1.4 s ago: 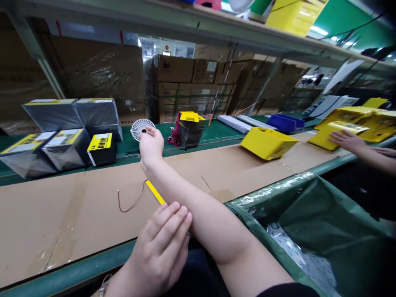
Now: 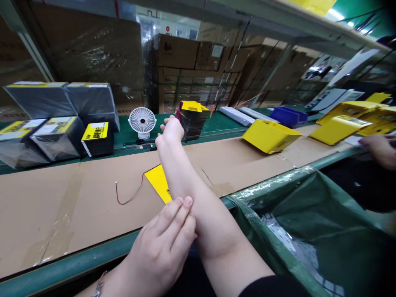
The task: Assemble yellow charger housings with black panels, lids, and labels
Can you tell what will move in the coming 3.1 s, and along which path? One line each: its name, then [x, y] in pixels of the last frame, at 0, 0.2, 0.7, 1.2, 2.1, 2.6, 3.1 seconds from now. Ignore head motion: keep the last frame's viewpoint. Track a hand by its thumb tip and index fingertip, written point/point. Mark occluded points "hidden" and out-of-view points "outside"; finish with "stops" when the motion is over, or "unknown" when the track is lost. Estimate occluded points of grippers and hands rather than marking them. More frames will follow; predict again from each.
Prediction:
left hand: [185, 234]/[196, 217] [185, 238]/[193, 219] [202, 191]/[173, 158] [206, 199]/[189, 159] [208, 192]/[182, 166] [196, 216]/[194, 162] [188, 207]/[191, 163]
right hand: [166, 121]/[170, 115] [175, 113]/[174, 111] [177, 91]/[185, 80] [191, 81]/[198, 67] [183, 88]/[190, 71] unknown

